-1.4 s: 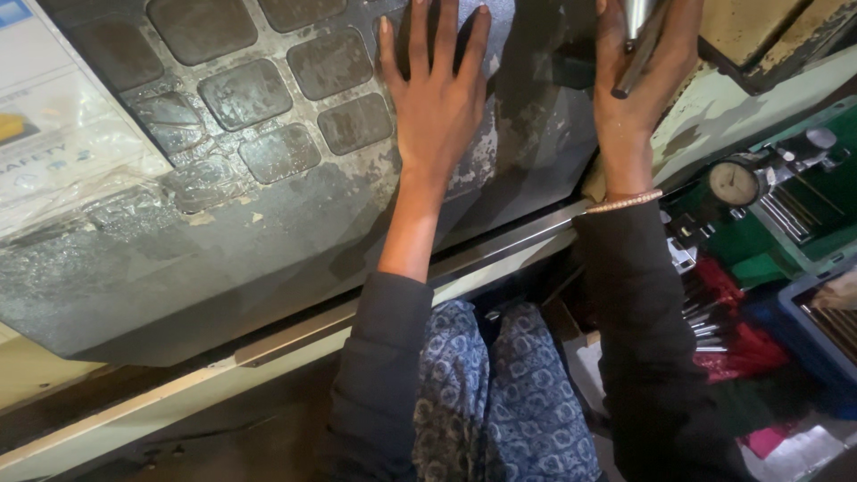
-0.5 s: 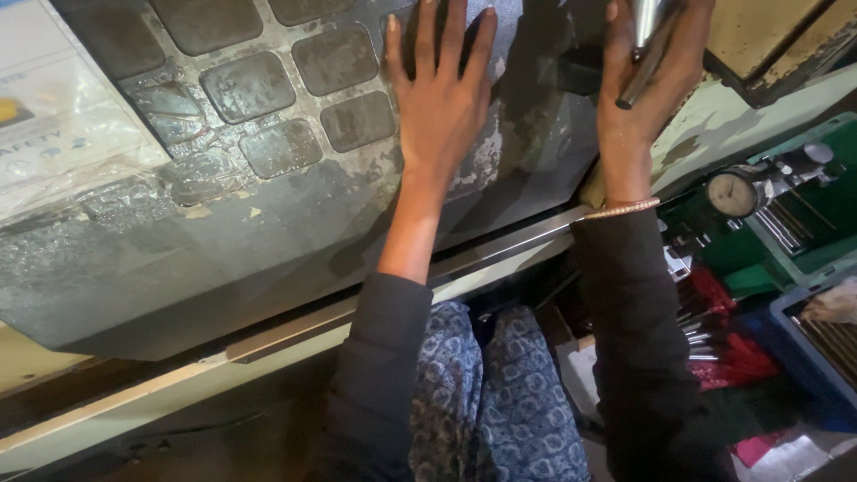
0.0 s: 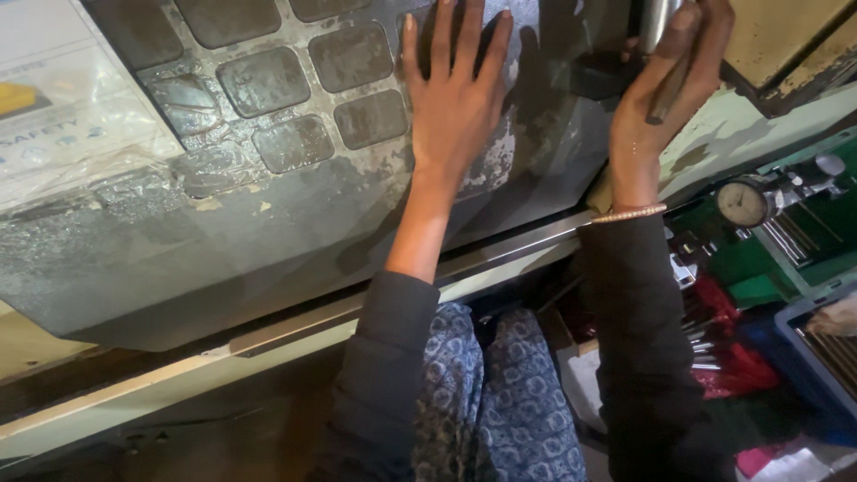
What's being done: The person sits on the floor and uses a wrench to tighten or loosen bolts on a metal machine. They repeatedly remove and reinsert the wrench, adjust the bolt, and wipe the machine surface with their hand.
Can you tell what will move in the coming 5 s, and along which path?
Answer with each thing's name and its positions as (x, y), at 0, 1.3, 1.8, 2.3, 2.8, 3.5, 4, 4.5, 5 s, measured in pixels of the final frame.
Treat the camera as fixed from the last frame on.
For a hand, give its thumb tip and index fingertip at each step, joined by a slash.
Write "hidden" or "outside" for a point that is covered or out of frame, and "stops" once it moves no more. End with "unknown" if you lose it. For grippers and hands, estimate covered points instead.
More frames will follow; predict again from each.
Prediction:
right hand: (683, 33)/outside (635, 28)/outside (635, 28)/(686, 3) (635, 24)/(685, 2) (637, 27)/(687, 4) (631, 28)/outside stops

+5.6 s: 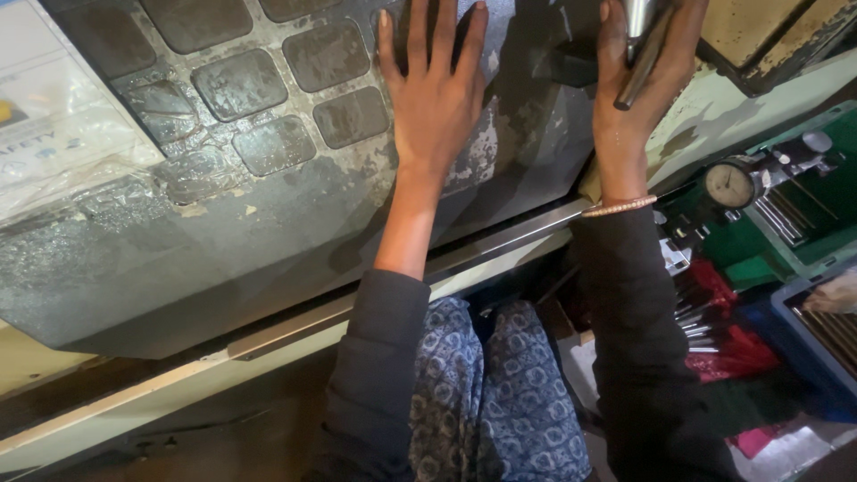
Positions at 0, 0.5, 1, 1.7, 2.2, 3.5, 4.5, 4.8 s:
left hand: (472, 64)/(479, 6) (476, 63)/(481, 3) (480, 66)/(482, 2) (481, 44)/outside (478, 42)/outside (475, 27)/outside (479, 29)/outside (510, 35)/outside

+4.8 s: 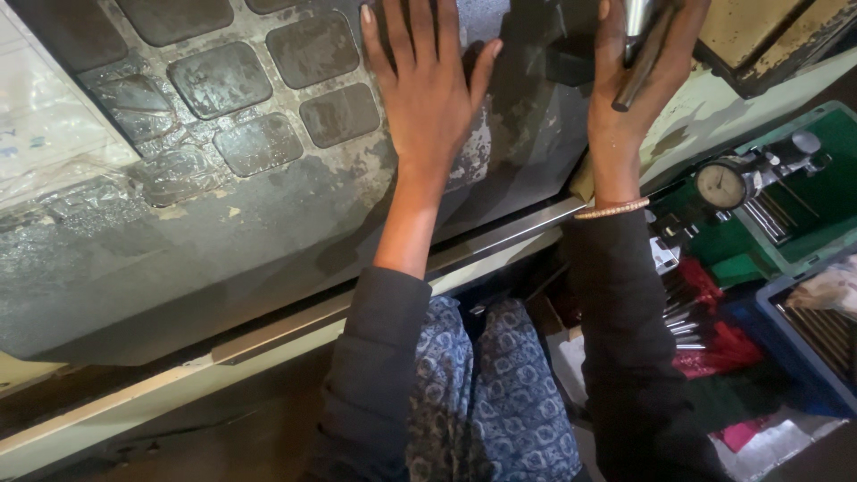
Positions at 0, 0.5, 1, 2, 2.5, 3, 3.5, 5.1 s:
grey sliding machine door with window grid: (339, 115) (339, 115) (339, 115) (339, 115) (339, 115) (339, 115) (339, 115) (322, 126)
left hand: (497, 39)/outside (513, 56)/outside (466, 32)/outside (467, 43)/outside (475, 44)/outside (468, 50)/outside (468, 48)/outside (531, 30)/outside
right hand: (603, 16)/outside (600, 12)/outside (606, 11)/outside (603, 15)/outside (599, 18)/outside (599, 16)/outside (602, 13)/outside (638, 27)/outside

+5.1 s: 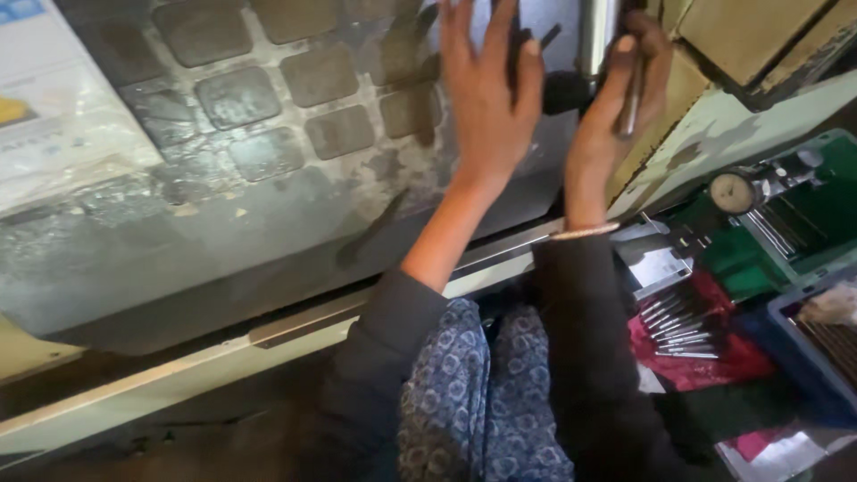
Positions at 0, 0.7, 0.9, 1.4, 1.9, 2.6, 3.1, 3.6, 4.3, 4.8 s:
grey sliding machine door with window grid: (340, 131) outside outside outside outside stops
dark unmachined metal rod: (632, 91) (329, 205) (296, 177) (290, 115) (293, 83) (263, 71) (248, 65) stops
shiny machined metal rod: hidden hidden (245, 58) (245, 58) (287, 68) (283, 98) (276, 100) (283, 68) stops
left hand: (528, 47)/outside outside outside outside outside outside outside outside (11, 11)/outside outside
right hand: (627, 44)/(631, 18) (293, 160)/(278, 131) (282, 155)/(280, 135) (279, 77)/(275, 86) (320, 40)/(302, 46) (300, 54)/(290, 61) (270, 42)/(258, 61) (274, 62)/(283, 61) (270, 64)/(280, 56) (267, 63)/(274, 56)

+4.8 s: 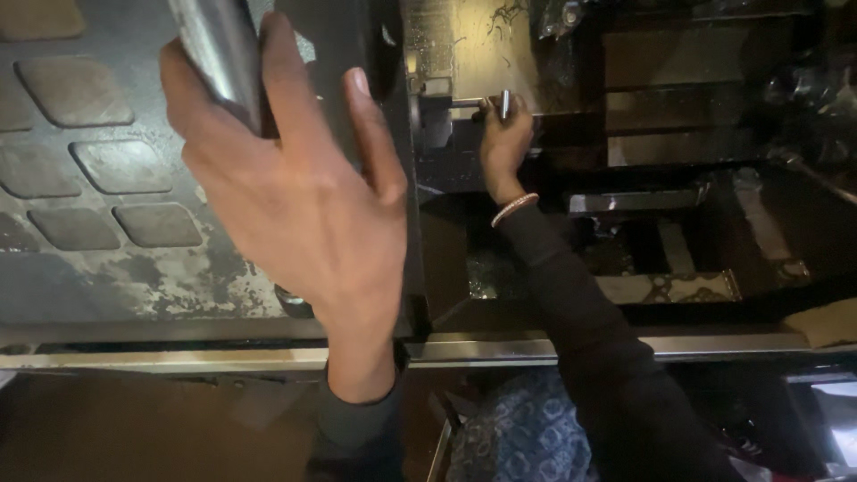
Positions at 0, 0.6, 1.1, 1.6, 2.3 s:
grey sliding machine door with window grid: (74, 228) (50, 257) (6, 298) (64, 305) (437, 253)
shiny machined metal rod: (505, 107) (508, 124) (511, 285) (566, 374) outside
left hand: (337, 110)/(274, 34) (320, 100)/(256, 36) (294, 202)/(257, 117) (358, 190)/(324, 109) outside
right hand: (487, 101)/(495, 95) (484, 107)/(492, 102) (499, 222)/(505, 218) (567, 282)/(564, 274) outside

